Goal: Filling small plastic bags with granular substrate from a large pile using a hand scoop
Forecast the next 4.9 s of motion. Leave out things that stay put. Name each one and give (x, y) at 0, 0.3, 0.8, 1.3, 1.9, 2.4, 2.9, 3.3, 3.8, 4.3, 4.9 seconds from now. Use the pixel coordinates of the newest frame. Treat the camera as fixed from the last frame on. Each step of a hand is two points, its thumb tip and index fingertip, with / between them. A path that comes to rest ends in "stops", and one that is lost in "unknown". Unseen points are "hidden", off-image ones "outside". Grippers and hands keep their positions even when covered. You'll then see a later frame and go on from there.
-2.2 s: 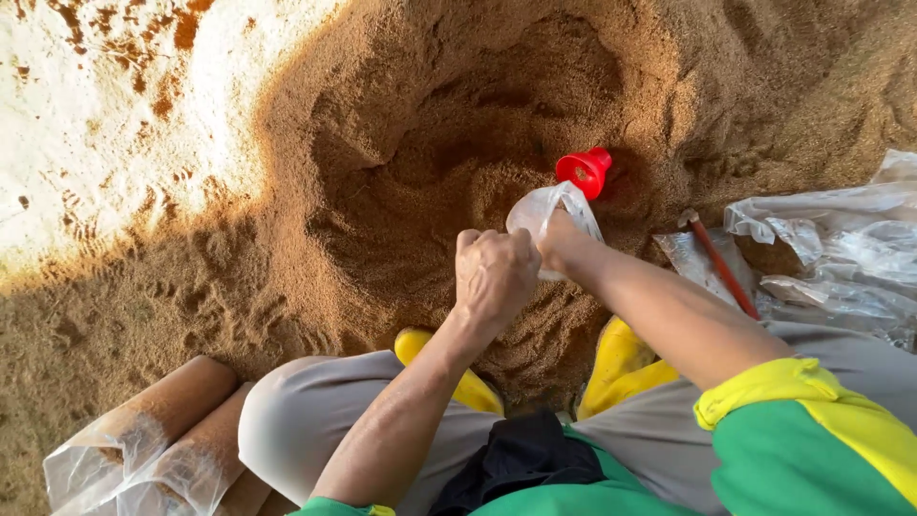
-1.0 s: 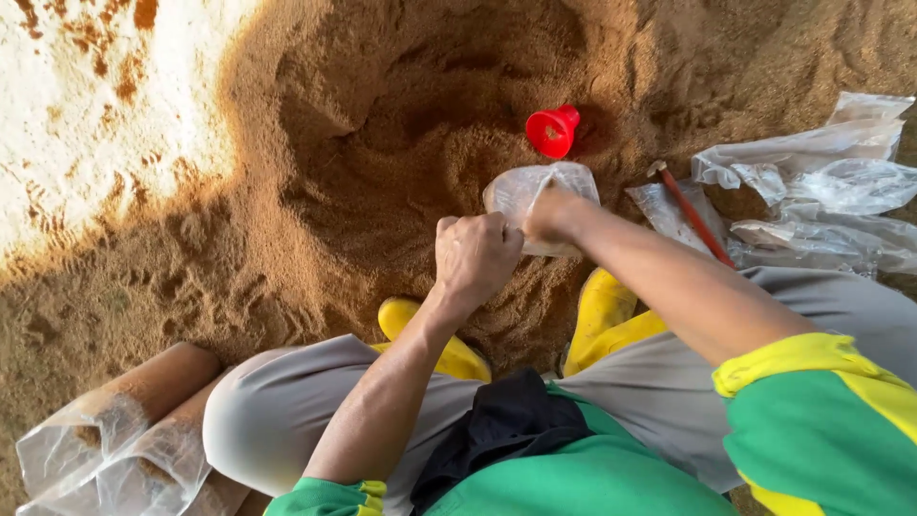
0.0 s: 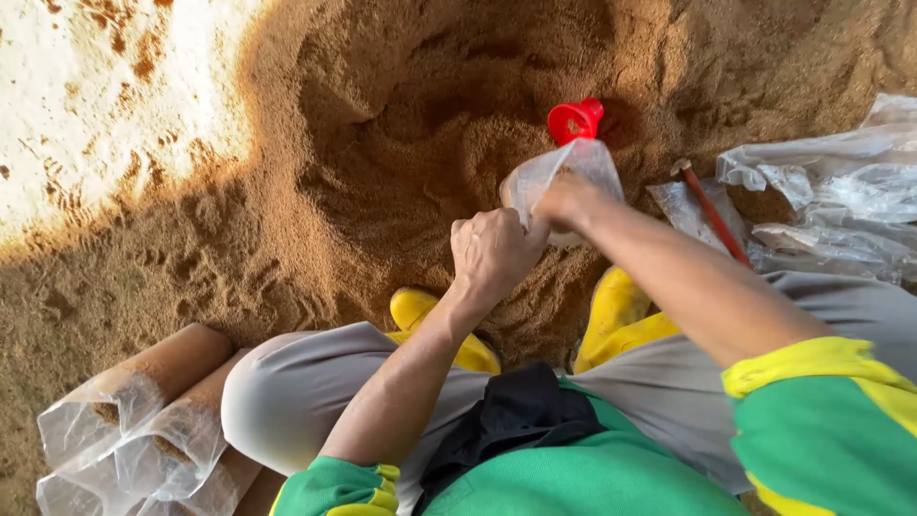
clear plastic bag of substrate: (559, 189) (558, 185) (553, 190) (548, 192) (547, 193) (534, 178) (534, 177) (547, 177) (548, 192) stops
left hand: (529, 218)/(519, 249) (526, 231)/(515, 252) (512, 194)/(507, 216) (519, 210)/(511, 231) (523, 192)/(521, 182) (580, 224)/(631, 221) (600, 230)/(620, 233) (568, 207)/(571, 196) (514, 218)/(504, 231) (506, 207)/(508, 221) (529, 226)/(514, 254)
right hand: (547, 225)/(549, 218) (590, 141)/(616, 136) (601, 169)/(612, 179) (595, 175)/(609, 183) (594, 185)/(602, 197) (564, 226)/(574, 225) (558, 235)/(569, 231) (579, 205)/(584, 210) (609, 176)/(620, 188) (607, 211)/(623, 219) (598, 169)/(618, 152)

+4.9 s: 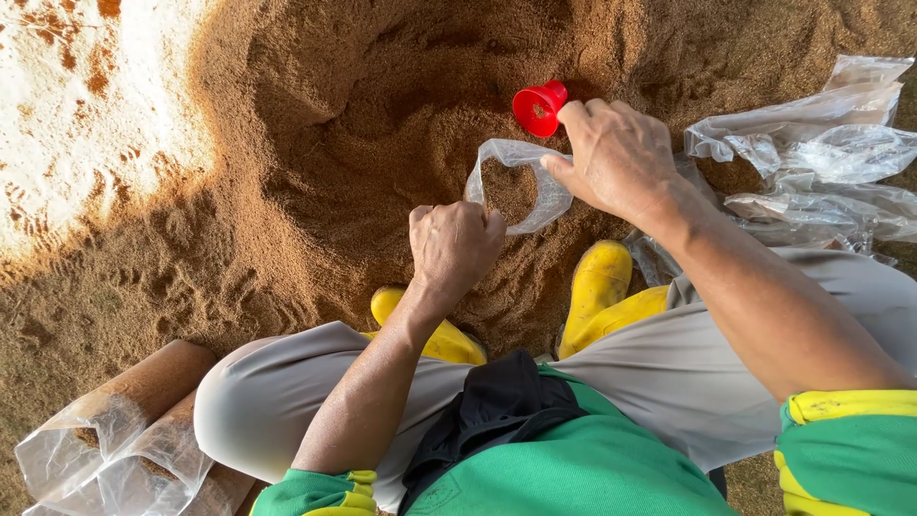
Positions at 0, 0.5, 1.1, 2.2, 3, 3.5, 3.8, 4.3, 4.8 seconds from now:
red plastic scoop: (540, 107) (540, 107) (540, 107) (540, 107) (540, 107) (531, 106) (520, 110) outside (397, 5)
left hand: (493, 216)/(481, 246) (477, 212)/(475, 237) (484, 218)/(481, 235) (490, 228)/(490, 242) (507, 202)/(486, 236) (447, 245)/(424, 254) (444, 252)/(422, 239) (436, 252)/(416, 239) (430, 250)/(412, 239)
right hand: (555, 154)/(575, 135) (573, 166)/(584, 185) (499, 184)/(494, 185) (501, 209)/(506, 206) (538, 135)/(534, 147) (546, 105)/(549, 72) (521, 109)/(529, 80) (473, 6)/outside (387, 26)/outside

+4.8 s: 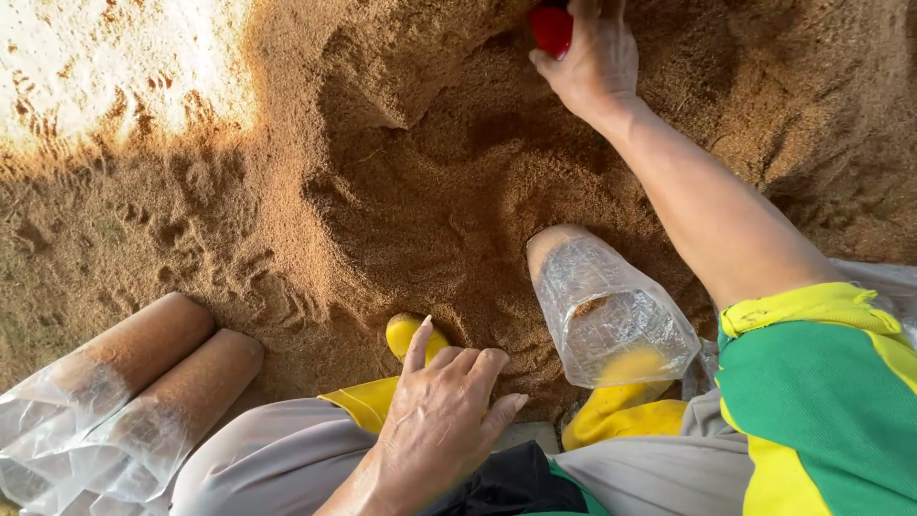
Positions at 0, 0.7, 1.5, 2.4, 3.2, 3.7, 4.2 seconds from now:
clear plastic bag of substrate: (605, 308) (605, 308) (606, 298) (591, 297) (608, 280) (598, 263) (603, 274)
red plastic scoop: (552, 26) (482, 140) (690, 284) (636, 281) (715, 213) (654, 208) (654, 208)
left hand: (516, 403)/(496, 372) (536, 421)/(516, 401) (588, 380)/(590, 344) (580, 383)/(577, 323) (583, 394)/(579, 361) (568, 380)/(569, 376) (572, 385)/(574, 386)
right hand: (531, 49)/outside (493, 135)/(497, 123) (755, 357)/(746, 307) (650, 346)/(663, 326) (758, 243)/(805, 233) (585, 296)/(593, 299) (582, 311)/(577, 290)

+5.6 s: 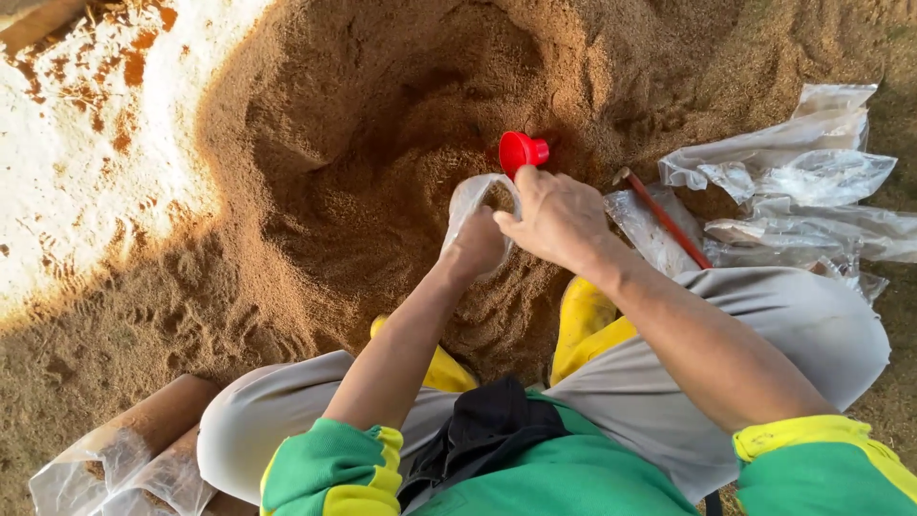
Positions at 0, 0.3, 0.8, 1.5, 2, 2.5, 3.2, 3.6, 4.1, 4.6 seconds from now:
clear plastic bag of substrate: (483, 215) (486, 210) (471, 210) (473, 235) (466, 233) (457, 227) (467, 228) (460, 223) (480, 215) (477, 220)
left hand: (497, 235)/(498, 225) (488, 224)/(502, 210) (489, 228)/(484, 198) (483, 230)/(481, 236) (496, 234)/(488, 210) (482, 238)/(474, 207) (489, 244)/(484, 210) (497, 232)/(484, 224) (494, 234)/(491, 210) (503, 231)/(499, 206)
right hand: (511, 204)/(524, 200) (530, 217)/(539, 230) (509, 207)/(533, 224) (506, 197)/(512, 204) (506, 211)/(513, 224) (499, 218)/(509, 224) (495, 210)/(502, 221) (503, 208)/(513, 224) (523, 209)/(533, 219) (516, 203)/(521, 213)

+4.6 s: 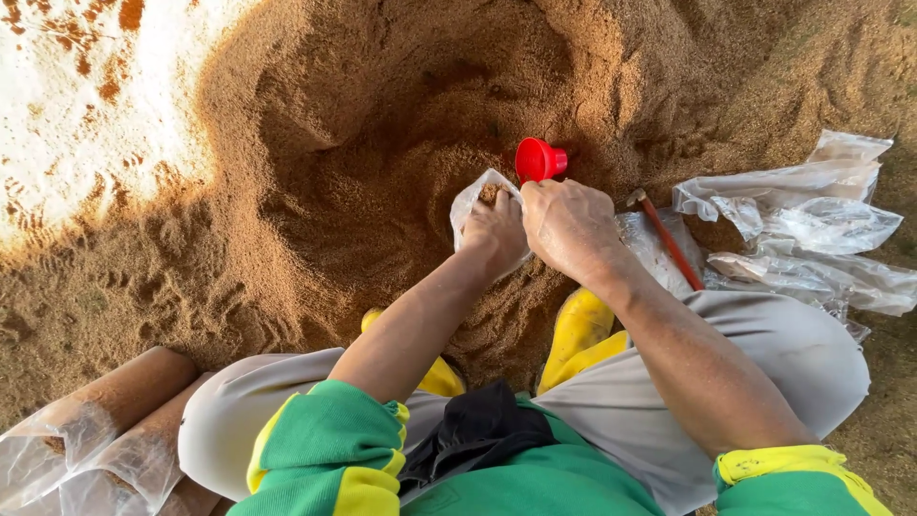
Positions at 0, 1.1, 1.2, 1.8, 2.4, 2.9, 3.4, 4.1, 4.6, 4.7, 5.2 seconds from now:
left hand: (512, 229)/(510, 204) (475, 197)/(495, 169) (464, 199)/(494, 164) (462, 211)/(452, 146) (458, 242)/(454, 271) (451, 242)/(451, 265) (456, 246)/(451, 272) (465, 254)/(461, 267) (468, 252)/(462, 273) (469, 249)/(462, 272) (468, 261)/(469, 281)
right hand: (533, 203)/(536, 214) (540, 191)/(541, 206) (540, 190)/(541, 205) (537, 192)/(540, 204) (538, 206)/(544, 223) (535, 227)/(542, 244) (535, 230)/(544, 251) (469, 235)/(457, 236) (465, 234)/(466, 233) (471, 237)/(473, 235) (488, 252)/(501, 248)

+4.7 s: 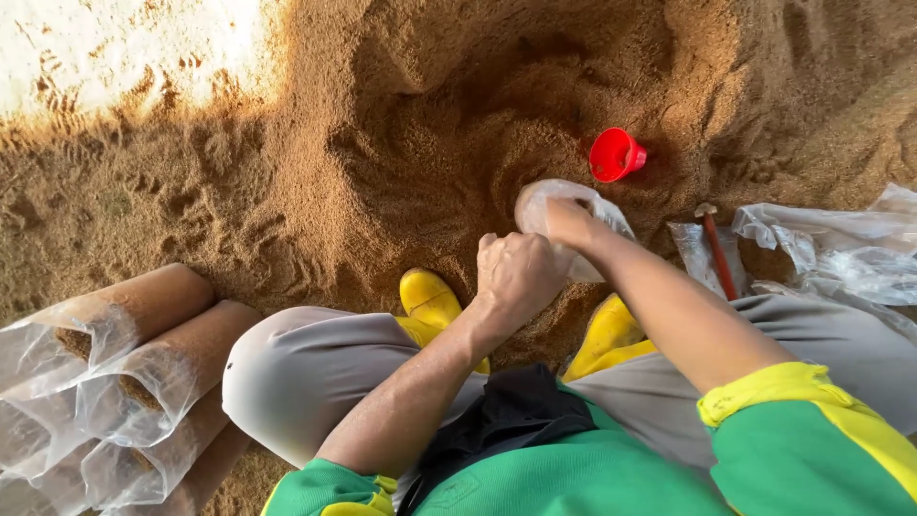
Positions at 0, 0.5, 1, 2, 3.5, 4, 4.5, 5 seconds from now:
clear plastic bag of substrate: (567, 225) (569, 225) (570, 238) (590, 235) (589, 219) (576, 218) (606, 216) (603, 216)
left hand: (556, 250)/(541, 272) (556, 263)/(550, 284) (558, 276)/(550, 298) (554, 257)/(540, 276) (555, 255)/(550, 283) (571, 259)/(569, 290) (587, 248)/(571, 288) (559, 234)/(560, 257)
right hand: (529, 232)/(529, 229) (538, 249)/(549, 247) (545, 244)/(553, 248) (554, 255)/(545, 260) (567, 232)/(572, 244) (562, 226)/(566, 233) (648, 211)/(629, 217) (651, 212)/(652, 224)

